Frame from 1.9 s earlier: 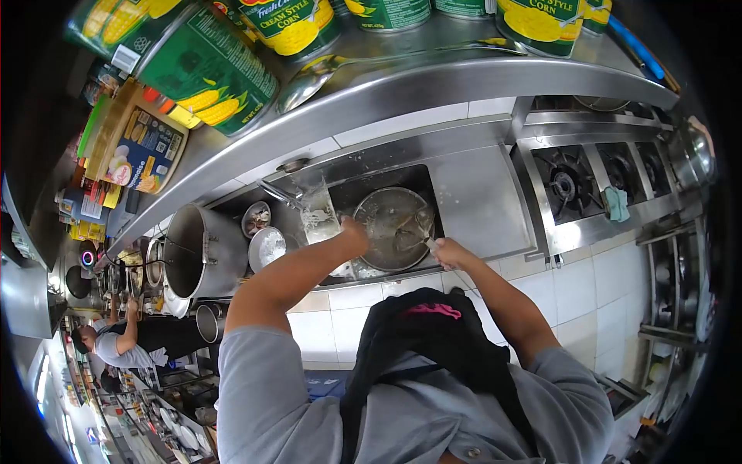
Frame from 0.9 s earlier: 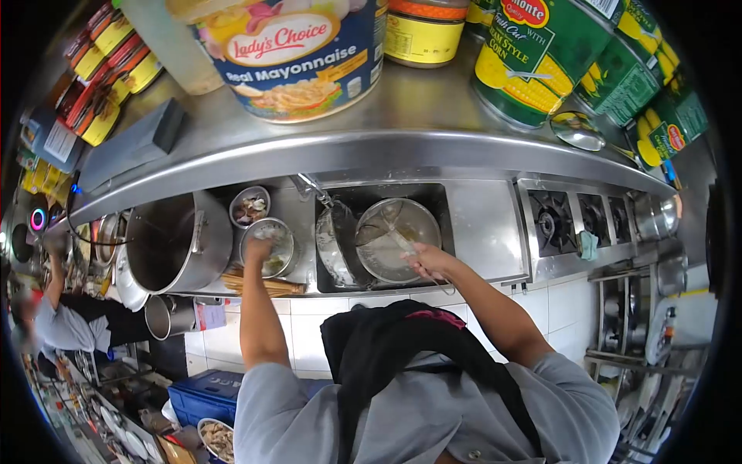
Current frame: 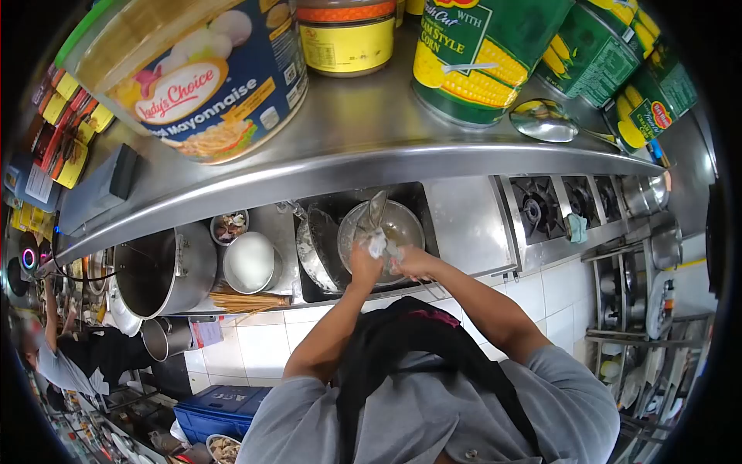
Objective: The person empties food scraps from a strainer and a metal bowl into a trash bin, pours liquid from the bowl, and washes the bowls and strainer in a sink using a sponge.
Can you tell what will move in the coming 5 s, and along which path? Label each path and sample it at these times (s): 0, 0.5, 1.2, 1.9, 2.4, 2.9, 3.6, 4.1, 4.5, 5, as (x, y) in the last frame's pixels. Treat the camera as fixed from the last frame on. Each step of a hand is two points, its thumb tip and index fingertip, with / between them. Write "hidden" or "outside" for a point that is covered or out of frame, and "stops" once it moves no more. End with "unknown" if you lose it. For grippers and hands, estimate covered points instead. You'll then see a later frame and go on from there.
long-handled wire mesh strainer: (376, 213) (377, 220) (377, 213) (376, 225) (364, 234) (359, 225) (379, 219) (408, 220) (434, 201) (408, 211)
soapy pale sponge: (377, 244) (355, 235) (398, 256) (374, 251) (372, 259) (402, 261) (404, 229) (390, 207) (428, 214) (372, 204)
left hand: (378, 254)/(372, 236) (361, 248)/(360, 231) (395, 265)/(402, 249) (381, 262)/(382, 251) (375, 263)/(374, 256) (397, 267)/(401, 253) (398, 241)/(404, 224) (391, 219)/(391, 202) (428, 218)/(423, 208) (390, 216)/(386, 199)
right hand: (391, 272)/(397, 265) (395, 271)/(395, 263) (405, 275)/(402, 264) (406, 271)/(400, 268) (407, 280)/(409, 281) (410, 276)/(406, 271) (430, 274)/(423, 273) (459, 278)/(452, 279) (476, 272)/(468, 270) (470, 268)/(462, 269)

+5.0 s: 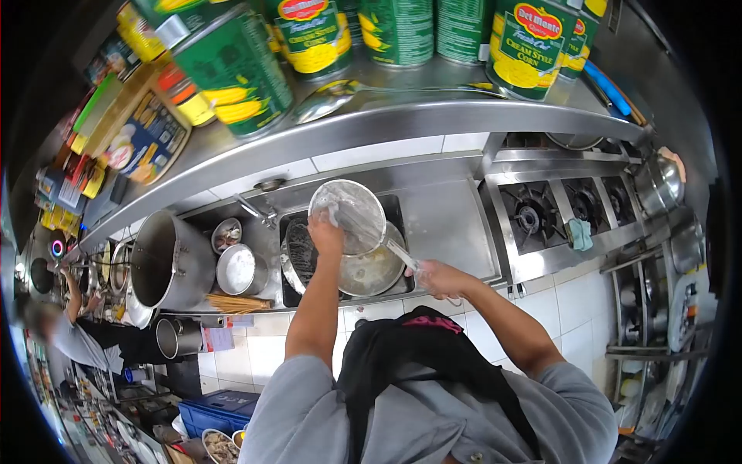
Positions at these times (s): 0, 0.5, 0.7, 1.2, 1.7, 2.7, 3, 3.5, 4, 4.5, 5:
long-handled wire mesh strainer: (349, 218) (324, 204) (318, 209) (348, 202) (334, 201) (326, 216) (327, 216) (330, 204) (342, 211) (322, 221) (333, 231)
soapy pale sponge: (332, 216) (351, 230) (294, 222) (312, 210) (334, 222) (328, 194) (329, 196) (333, 231) (321, 247) (341, 227) (306, 211)
left hand: (349, 226)/(344, 210) (347, 240)/(346, 224) (303, 234)/(294, 217) (320, 214)/(314, 207) (340, 235)/(331, 222) (333, 203)/(324, 186) (335, 211)/(326, 191) (322, 221)/(325, 218) (321, 245)/(313, 238) (342, 233)/(339, 223) (319, 217)/(311, 203)
right hand: (417, 274)/(409, 275) (392, 265)/(386, 269) (389, 268)/(383, 273) (362, 230)/(367, 237) (355, 221)/(362, 231) (353, 240)/(363, 246) (358, 244)/(365, 246) (360, 214)/(359, 198) (354, 230)/(363, 236) (347, 253)/(360, 244) (356, 256)/(370, 251)

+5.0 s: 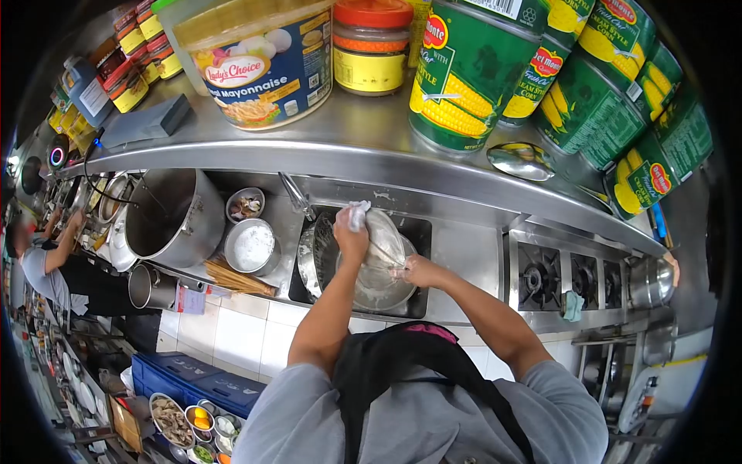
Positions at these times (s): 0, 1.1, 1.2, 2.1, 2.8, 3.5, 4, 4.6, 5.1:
long-handled wire mesh strainer: (376, 242) (376, 235) (380, 232) (384, 223) (380, 231) (370, 212) (331, 221) (390, 224) (382, 232)
soapy pale sponge: (358, 215) (376, 239) (374, 242) (371, 253) (339, 219) (372, 252) (307, 265) (366, 213) (417, 238)
left hand: (369, 225)/(366, 208) (368, 240)/(369, 226) (374, 245)/(383, 234) (369, 261)/(365, 243) (341, 229)/(338, 214) (373, 261)/(375, 239) (301, 252)/(312, 238) (370, 212)/(373, 203) (406, 243)/(406, 222)
right hand: (393, 275)/(404, 273) (392, 270)/(399, 267) (398, 267)/(396, 262) (397, 247)/(404, 257) (392, 259)/(398, 254) (378, 223)/(375, 224) (363, 223)/(366, 239) (417, 228)/(411, 245) (411, 250)/(408, 259)

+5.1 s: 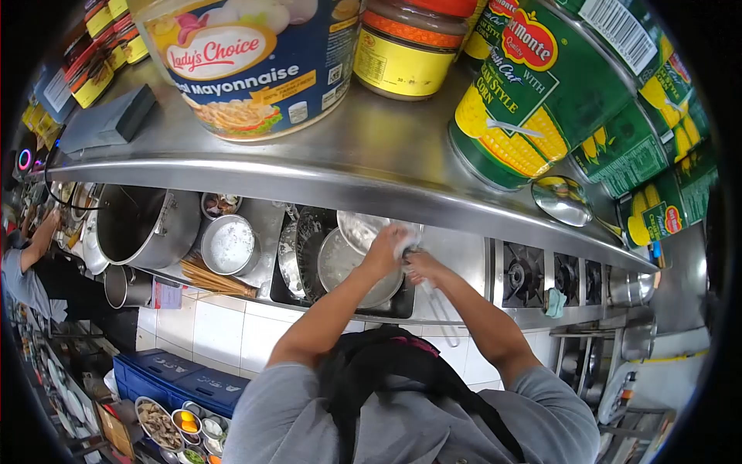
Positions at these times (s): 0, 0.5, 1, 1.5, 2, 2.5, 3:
long-handled wire mesh strainer: (371, 232) (377, 243) (362, 234) (368, 252) (373, 238) (378, 226) (376, 225)
soapy pale sponge: (407, 239) (349, 220) (405, 234) (361, 220) (354, 242) (365, 244) (389, 252)
left hand: (396, 244)/(396, 222) (354, 226)/(353, 213) (399, 244)/(405, 227) (382, 235)/(380, 214) (356, 250)/(351, 232) (369, 255)/(361, 236) (385, 264)/(390, 244)
right hand: (401, 252)/(398, 261) (397, 274)/(396, 274) (393, 270)/(393, 272) (396, 287)/(392, 286) (399, 266)/(398, 266) (398, 247)/(398, 250) (418, 224)/(413, 253)

